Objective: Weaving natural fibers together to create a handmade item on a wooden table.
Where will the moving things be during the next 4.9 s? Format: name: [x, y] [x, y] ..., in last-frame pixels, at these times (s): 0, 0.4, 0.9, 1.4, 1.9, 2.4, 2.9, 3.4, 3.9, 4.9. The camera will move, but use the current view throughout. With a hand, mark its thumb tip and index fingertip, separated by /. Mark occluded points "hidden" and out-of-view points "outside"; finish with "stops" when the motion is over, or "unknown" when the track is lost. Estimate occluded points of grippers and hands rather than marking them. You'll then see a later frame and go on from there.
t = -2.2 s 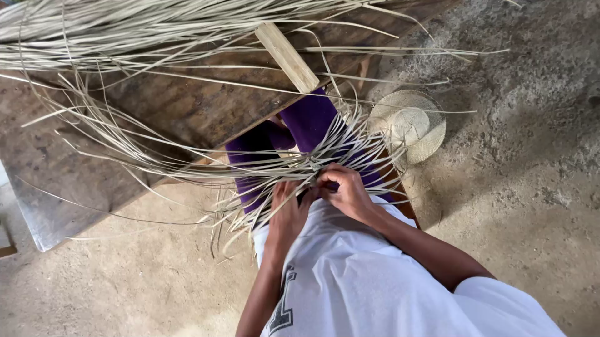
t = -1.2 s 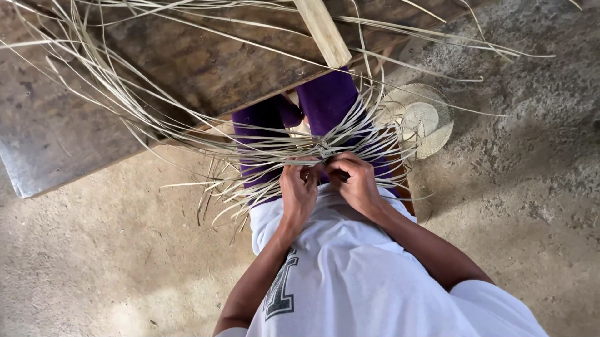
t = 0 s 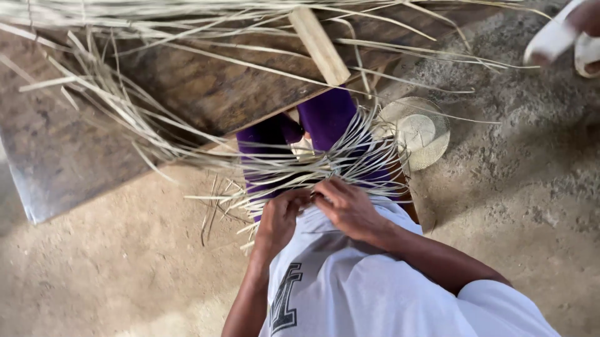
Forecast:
partly woven straw piece with long loose fibers: [327, 165] [325, 166] [329, 169] [326, 167] [323, 168] [317, 165] [308, 170] stops
left hand: [299, 200]/[309, 197] [335, 182]/[332, 173] [337, 181]/[327, 183] [334, 177]/[326, 182] [324, 186]/[314, 183] [319, 181]/[315, 183] [310, 185]/[309, 182] [312, 187]/[310, 185] [315, 185]/[315, 184] [316, 185]/[316, 186]
right hand: [314, 200]/[319, 202] [304, 233]/[306, 234] [285, 229]/[290, 234] [286, 227]/[294, 233] [284, 222]/[289, 228] [324, 183]/[324, 183] [319, 172]/[318, 174] [319, 172]/[322, 172] [319, 174]/[325, 175] [307, 176]/[306, 178]

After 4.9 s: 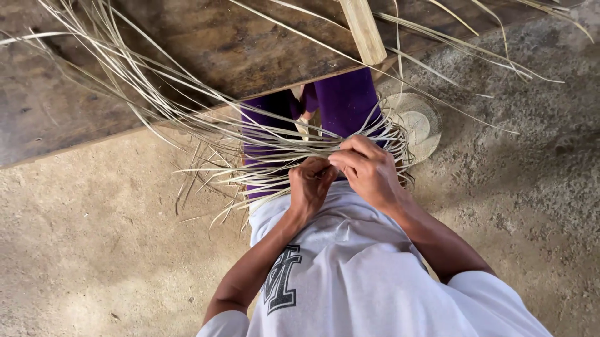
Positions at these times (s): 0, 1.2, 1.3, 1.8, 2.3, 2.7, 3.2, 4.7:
partly woven straw piece with long loose fibers: [332, 150] [341, 151] stops
right hand: [333, 157]/[331, 159] [342, 180]/[338, 175] [343, 180]/[339, 177] [432, 197]/[426, 146] [353, 179]/[353, 173] [349, 178]/[349, 175] [340, 156]/[338, 156] [354, 180]/[351, 180]

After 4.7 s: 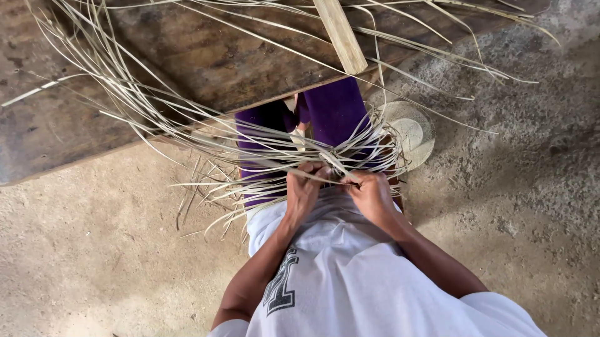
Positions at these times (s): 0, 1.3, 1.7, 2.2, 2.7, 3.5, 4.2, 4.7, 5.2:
partly woven straw piece with long loose fibers: [332, 157] [339, 149] [331, 148] [337, 148] [337, 145] [343, 153] [341, 152] [345, 151] [345, 148]
left hand: [329, 167]/[329, 168] [339, 155]/[336, 160] [345, 160]/[344, 167] [337, 158]/[336, 169] [344, 153]/[335, 146] outside [332, 166]/[341, 165] [342, 163]/[349, 164] [346, 158]/[344, 166]
right hand: [344, 184]/[341, 184] [351, 166]/[351, 174] [341, 154]/[339, 153] [442, 55]/[483, 27] [338, 170]/[348, 174] [359, 172]/[355, 182] [347, 179]/[352, 180] [349, 180]/[352, 182] [364, 171]/[360, 168]

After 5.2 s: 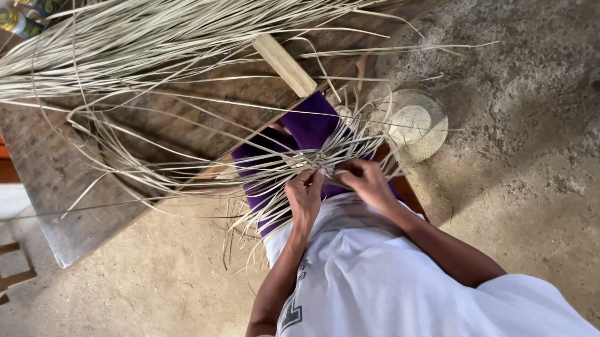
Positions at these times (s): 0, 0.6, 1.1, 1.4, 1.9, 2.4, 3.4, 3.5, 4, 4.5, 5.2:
partly woven straw piece with long loose fibers: [319, 162] [321, 164] [322, 164] [320, 163] [319, 163] [320, 163] [322, 167] [316, 166] [310, 166] [315, 172] [321, 174]
left hand: [321, 170]/[324, 178] [325, 171]/[324, 177] [318, 170]/[322, 185] [323, 168]/[327, 183] [327, 168]/[329, 177] [311, 221]/[296, 211] [319, 176]/[322, 177] [323, 177]/[324, 178] [317, 179]/[321, 179] stops
right hand: [342, 178]/[339, 175] [338, 182]/[343, 186] [338, 170]/[344, 172] [332, 171]/[335, 173] [297, 219]/[296, 221] [310, 204]/[317, 203] [333, 189]/[335, 191] [325, 182]/[325, 182] [316, 180]/[318, 187] [314, 202]/[313, 201] [331, 192]/[335, 202]

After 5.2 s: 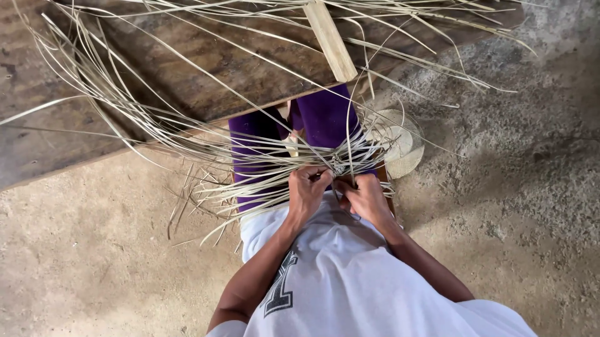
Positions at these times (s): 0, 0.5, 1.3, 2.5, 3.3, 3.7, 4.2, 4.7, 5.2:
left hand: [330, 169]/[333, 170] [328, 169]/[331, 167] [326, 170]/[330, 169] [333, 174]/[334, 180] [337, 162]/[328, 161] [248, 62]/[246, 83] [327, 179]/[320, 174] [344, 172]/[330, 175] [336, 170]/[332, 173]
right hand: [340, 186]/[340, 197] [342, 184]/[340, 182] [337, 164]/[337, 158] [353, 179]/[352, 183] [331, 198]/[341, 190] [335, 193]/[344, 197] [334, 194]/[342, 198] [335, 197]/[341, 197] [344, 164]/[338, 163]

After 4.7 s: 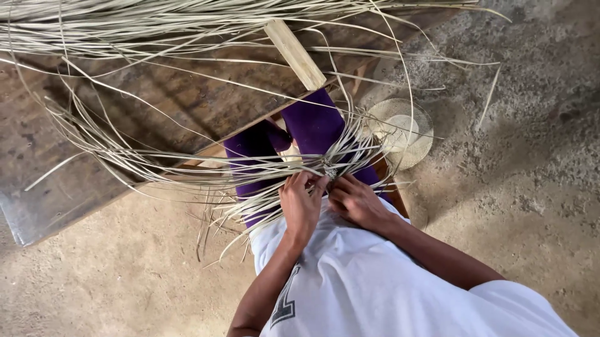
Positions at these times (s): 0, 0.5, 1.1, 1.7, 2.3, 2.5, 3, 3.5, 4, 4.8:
partly woven straw piece with long loose fibers: [326, 168] [317, 164] [317, 165] [323, 165] [325, 163] [321, 160] [311, 166] [320, 173] stops
left hand: [329, 176]/[317, 182] [323, 176]/[320, 179] [319, 185]/[317, 184] [294, 220]/[289, 214] [321, 166]/[320, 165] [327, 171]/[325, 169] [319, 177]/[322, 175] [321, 182]/[322, 181] [319, 179]/[319, 182] [322, 183]/[321, 182]
right hand: [327, 201]/[334, 201] [328, 169]/[320, 169] [303, 210]/[310, 209] [323, 192]/[330, 190] [320, 189]/[326, 191] [324, 174]/[325, 172] [308, 150]/[311, 155] [251, 120]/[252, 122] [251, 119]/[266, 119] [319, 160]/[316, 160]

